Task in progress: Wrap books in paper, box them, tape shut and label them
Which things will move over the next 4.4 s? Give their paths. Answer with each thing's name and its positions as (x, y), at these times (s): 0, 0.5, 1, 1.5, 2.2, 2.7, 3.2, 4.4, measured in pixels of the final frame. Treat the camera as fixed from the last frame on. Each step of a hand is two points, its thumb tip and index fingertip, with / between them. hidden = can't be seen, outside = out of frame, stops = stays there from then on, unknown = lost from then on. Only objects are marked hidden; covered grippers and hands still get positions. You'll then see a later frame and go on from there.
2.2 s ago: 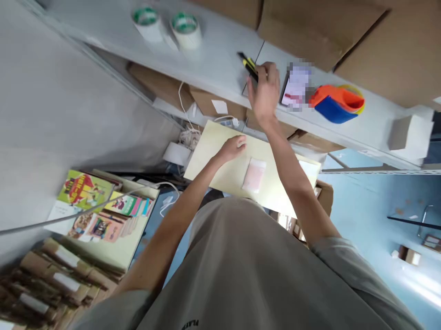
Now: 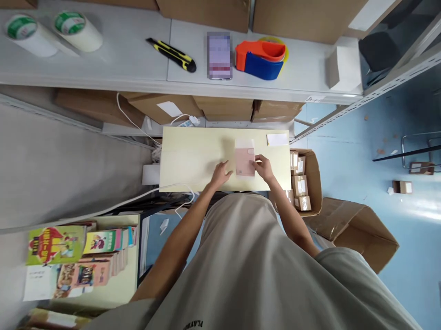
pink book wrapped in translucent paper: (245, 159) (243, 149) (240, 146) (235, 135) (222, 150) (198, 156) (174, 156) (174, 145)
left hand: (234, 169)/(231, 162) (232, 153)/(230, 156) (230, 151)/(227, 154) (239, 154)/(237, 149) (214, 154)/(206, 148) (193, 164)/(189, 161) (167, 161)/(169, 159) (138, 195)/(135, 190)
right hand: (249, 160)/(253, 161) (254, 152)/(257, 151) (249, 147)/(251, 147) (240, 146)/(239, 150) (233, 152)/(234, 155) (207, 152)/(212, 148) (183, 159)/(187, 160) (157, 168)/(162, 169)

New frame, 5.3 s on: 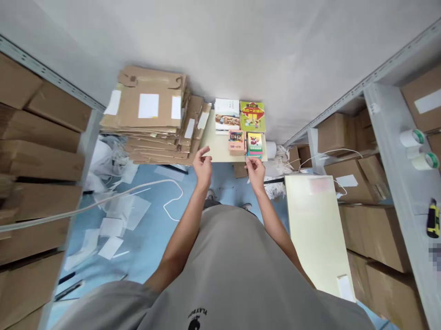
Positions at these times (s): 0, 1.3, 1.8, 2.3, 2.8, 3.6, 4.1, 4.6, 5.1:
small cardboard box with white labels: (145, 99) (160, 109) (251, 135) (318, 199) (329, 226) (335, 220) (306, 186) (297, 183) (326, 211)
left hand: (210, 157)/(208, 148) (156, 125)/(156, 127) (229, 132)/(229, 133) (313, 184)/(306, 179) (327, 207)/(335, 201) (337, 202)/(332, 202) (307, 179)/(295, 175) (296, 180)/(283, 174) (325, 198)/(315, 191)
right hand: (247, 157)/(247, 161) (172, 127)/(182, 135) (274, 174)/(280, 175) (341, 230)/(337, 230) (347, 253)/(345, 252) (360, 248)/(344, 237) (337, 201)/(326, 193) (325, 190)/(319, 183) (350, 225)/(344, 221)

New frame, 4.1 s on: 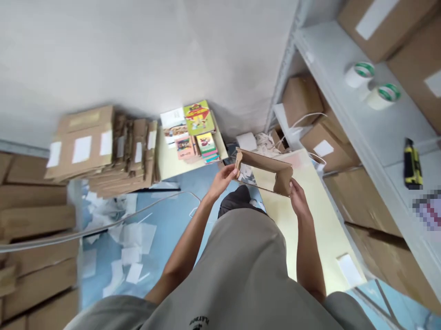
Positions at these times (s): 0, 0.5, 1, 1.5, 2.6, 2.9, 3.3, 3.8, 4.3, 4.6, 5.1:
small cardboard box with white labels: (264, 172) (250, 173) (291, 193) (313, 218) (312, 220) (313, 220) (311, 219) stops
left hand: (239, 169)/(239, 167) (228, 174)/(226, 170) (275, 181)/(271, 176) (300, 202)/(298, 193) (298, 201)/(304, 198) (300, 202)/(305, 199) (298, 201)/(302, 198) (303, 199)/(302, 197) stops
right hand: (288, 182)/(283, 174) (267, 174)/(269, 166) (309, 204)/(311, 199) (329, 242)/(324, 244) (325, 242)/(327, 238) (329, 243)/(328, 238) (326, 241)/(324, 237) stops

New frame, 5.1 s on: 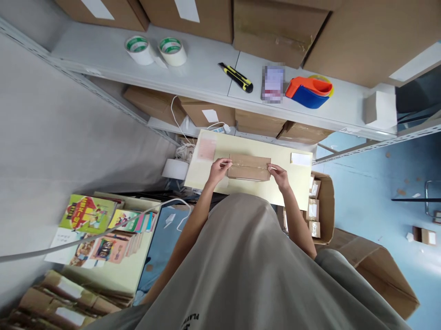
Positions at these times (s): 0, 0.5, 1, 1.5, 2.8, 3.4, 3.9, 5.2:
small cardboard box with white labels: (249, 167) (248, 167) (235, 158) (235, 158) (235, 158) (235, 158) (235, 158) (230, 165)
orange and blue tape dispenser: (310, 91) (310, 91) (306, 90) (302, 101) (239, 162) (230, 159) (222, 162) (241, 164)
left hand: (231, 163)/(231, 161) (231, 160)/(232, 157) (291, 107)/(297, 98) (278, 133)/(277, 129) (226, 168)/(225, 156) (211, 160)/(213, 150) (199, 159)/(203, 149) (215, 161)/(214, 166)
right hand: (268, 167)/(267, 166) (268, 165)/(268, 164) (300, 95)/(312, 85) (292, 111)/(300, 107) (235, 178)/(244, 164) (224, 174)/(237, 160) (218, 176)/(232, 160) (225, 170)/(248, 168)

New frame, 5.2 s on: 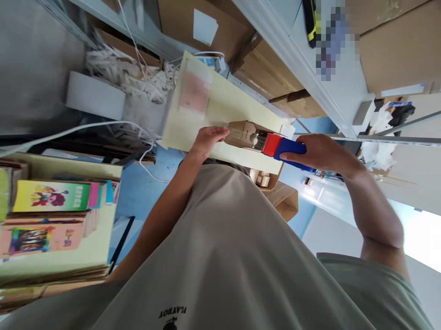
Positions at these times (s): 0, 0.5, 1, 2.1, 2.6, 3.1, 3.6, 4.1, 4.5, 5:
small cardboard box with white labels: (240, 134) (242, 134) (242, 133) (248, 135) (248, 139) (253, 142) (260, 143) (269, 143) (263, 143) (271, 142)
orange and blue tape dispenser: (284, 148) (280, 142) (277, 138) (273, 142) (276, 141) (272, 142) (269, 143) (290, 147) (277, 147) (280, 147)
left hand: (238, 130)/(229, 134) (241, 131)/(231, 136) (241, 131)/(236, 133) (256, 151)/(252, 119) (250, 145)/(248, 134) (246, 147)/(245, 132) (259, 151)/(254, 127) (270, 153)/(255, 128) (259, 157)/(252, 129) (266, 155)/(268, 128)
right hand: (276, 156)/(297, 158) (270, 147)/(289, 150) (266, 143)/(282, 143) (265, 148)/(281, 148) (270, 147)/(286, 146) (266, 148)/(276, 144) (270, 150)/(275, 145) (290, 152)/(297, 153) (278, 152)/(281, 148) (281, 148)/(283, 147)

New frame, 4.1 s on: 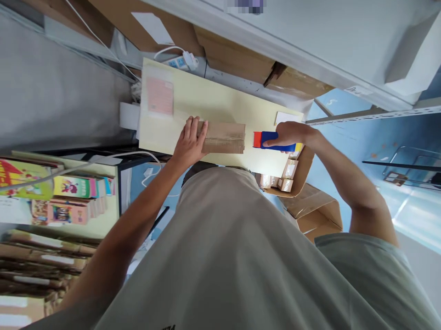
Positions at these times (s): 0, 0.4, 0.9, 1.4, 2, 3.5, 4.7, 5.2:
small cardboard box with white labels: (220, 138) (221, 139) (223, 137) (221, 134) (221, 134) (221, 134) (224, 121) (220, 118)
orange and blue tape dispenser: (272, 141) (261, 143) (264, 142) outside outside stops
left hand: (223, 151)/(210, 121) (221, 157)/(209, 123) (230, 154)/(223, 119) (307, 84)/(350, 3) (215, 129)/(196, 105) (199, 133)/(205, 129) (193, 112)/(196, 114) (200, 113)/(199, 109)
right hand: (262, 149)/(280, 149) (252, 149)/(264, 144) (256, 143)/(265, 142) outside (279, 69)/(293, 55) (252, 140)/(250, 141) (255, 129)/(254, 141) (254, 129)/(254, 142)

